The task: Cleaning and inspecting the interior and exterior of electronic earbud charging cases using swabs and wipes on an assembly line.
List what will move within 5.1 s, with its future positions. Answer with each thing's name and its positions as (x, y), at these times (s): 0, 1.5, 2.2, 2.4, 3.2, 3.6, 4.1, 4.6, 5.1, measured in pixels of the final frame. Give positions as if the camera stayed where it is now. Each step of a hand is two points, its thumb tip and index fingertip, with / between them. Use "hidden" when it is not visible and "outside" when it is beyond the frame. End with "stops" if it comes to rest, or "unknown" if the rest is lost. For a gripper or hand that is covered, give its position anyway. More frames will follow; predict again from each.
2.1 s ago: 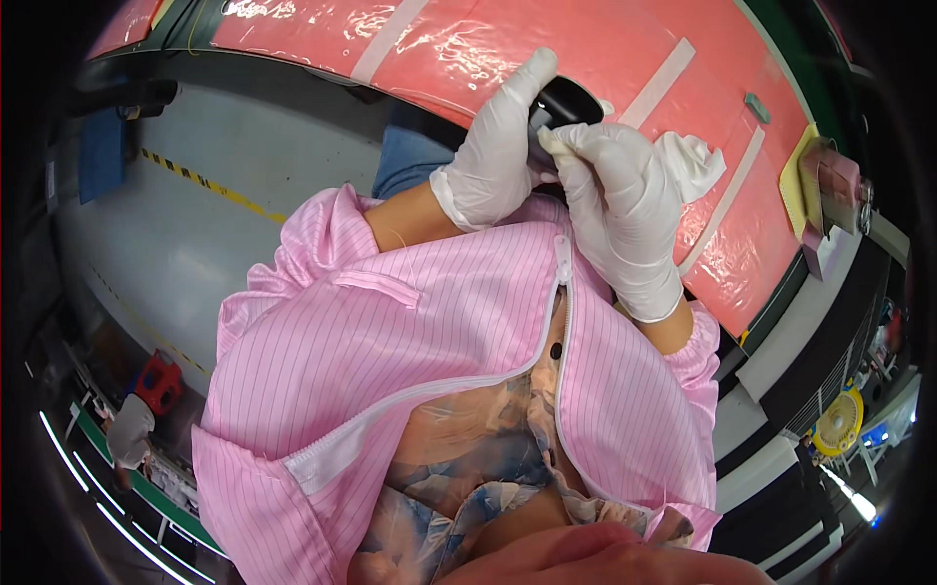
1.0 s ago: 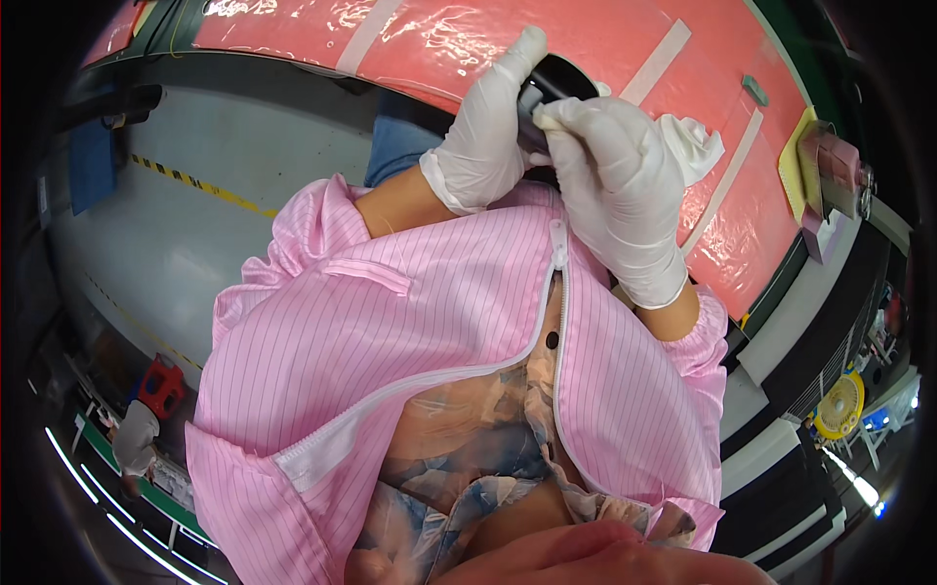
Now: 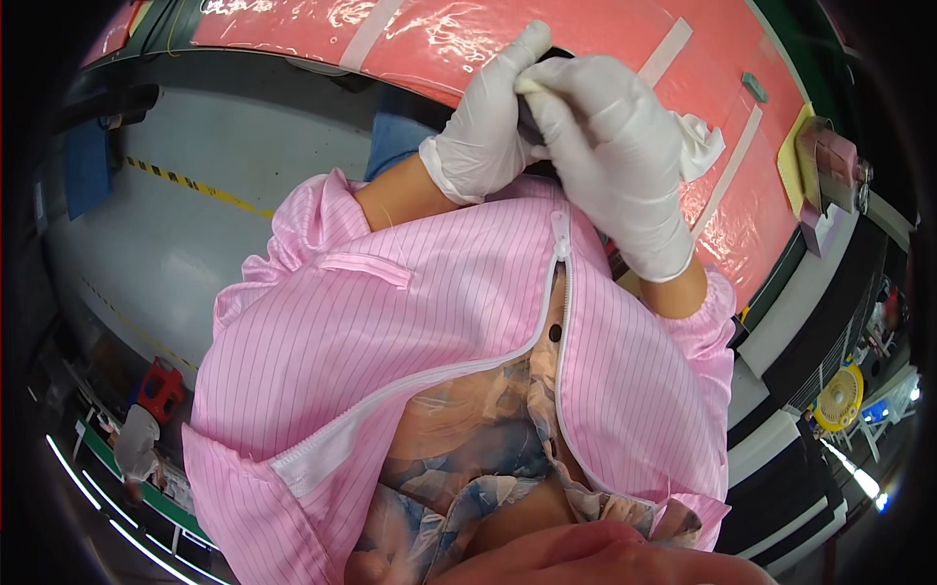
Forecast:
dark blue-gray earbud charging case: (533, 102) (357, 79) (491, 151) (492, 135) (519, 95) (543, 150) (518, 95) (520, 50) (528, 117)
white cleaning wipe: (697, 146) (558, 57) (645, 94) (631, 90) (623, 99) (626, 92) stops
left hand: (524, 26)/(581, 85) (288, 32)/(408, 24) (439, 177)/(570, 103) (426, 95)/(567, 84) (471, 32)/(556, 82) (520, 106)/(611, 117) (417, 14)/(594, 66) outside/(568, 4) (475, 61)/(612, 62)
right hand: (550, 96)/(549, 77) (559, 103)/(549, 75) (637, 114)/(640, 94) (635, 111)/(635, 90) (630, 115)/(630, 96) (631, 109)/(633, 89) stops

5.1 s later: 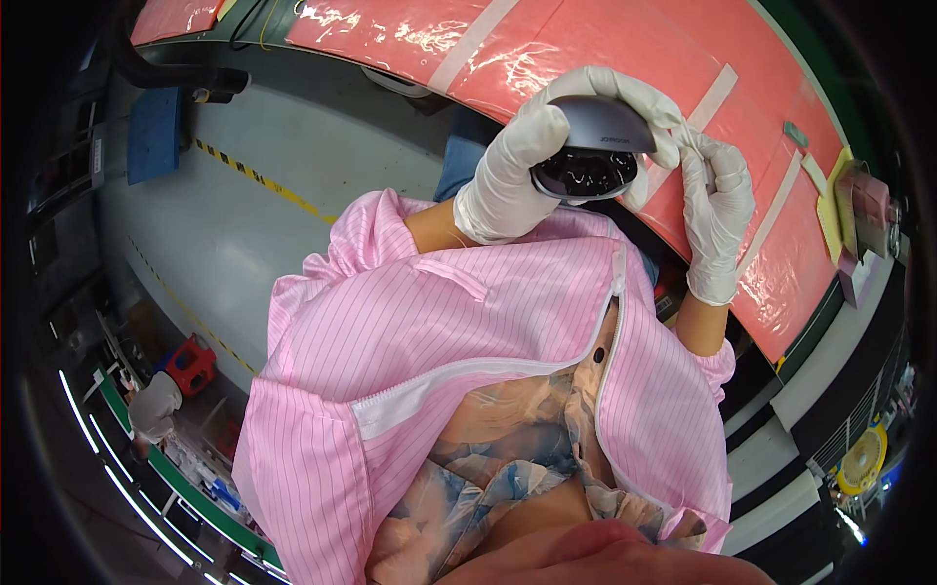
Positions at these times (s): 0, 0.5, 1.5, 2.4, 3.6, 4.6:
dark blue-gray earbud charging case: (591, 146) (608, 145) (696, 159) (806, 279) hidden (818, 284)
white cleaning wipe: (685, 139) (652, 138) (699, 122) (701, 145) (739, 158) (735, 130)
left hand: (554, 94)/(663, 104) (592, 97)/(640, 104) (671, 107)/(712, 143) (711, 150)/(734, 109) (722, 76)/(734, 42) (708, 63)/(723, 29)
right hand: (686, 148)/(688, 131) (641, 172)/(632, 143) (695, 192)/(747, 129) (800, 279)/(815, 275) (763, 167)/(769, 152) (755, 171)/(761, 158)

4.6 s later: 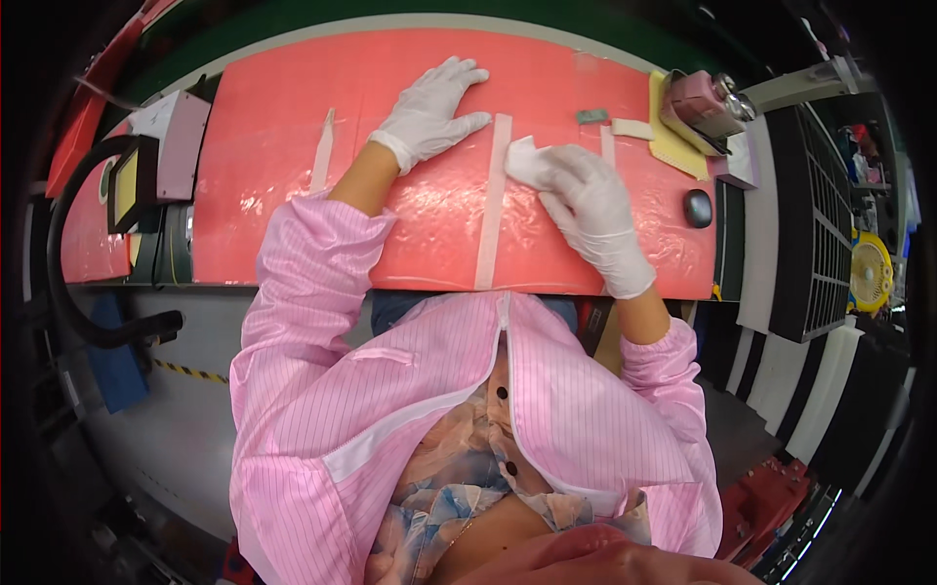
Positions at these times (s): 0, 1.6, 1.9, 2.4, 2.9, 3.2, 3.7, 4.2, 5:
dark blue-gray earbud charging case: hidden outside outside (545, 98) (521, 109) (530, 117) (538, 127) (540, 108) (303, 320)
left hand: (482, 119)/(480, 76) outside outside (510, 83)/(541, 90) (511, 132)/(503, 102) (525, 142)/(521, 118) (538, 118)/(540, 130) (542, 120)/(529, 116) (271, 299)/(321, 282)
right hand: (563, 181)/(559, 167) (509, 166)/(507, 156) (529, 154)/(532, 145) (561, 114)/(564, 76) (554, 95)/(534, 86) (564, 106)/(544, 97) (560, 101)/(545, 120) (561, 111)/(536, 82) (521, 161)/(504, 149)

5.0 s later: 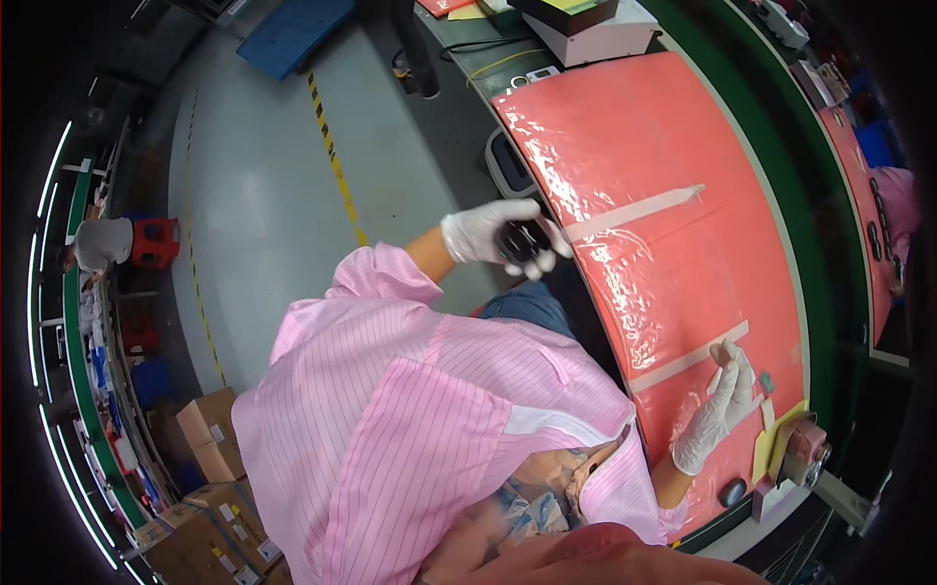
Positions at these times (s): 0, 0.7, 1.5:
dark blue-gray earbud charging case: (523, 240) (437, 131) (676, 312)
white cleaning wipe: (734, 377) (734, 377) (822, 460)
left hand: (533, 201)/(563, 243) (430, 108)/(452, 121) (698, 259)/(713, 308)
right hand: (732, 365)/(729, 346) (754, 391)/(758, 378) (821, 464)/(826, 459)

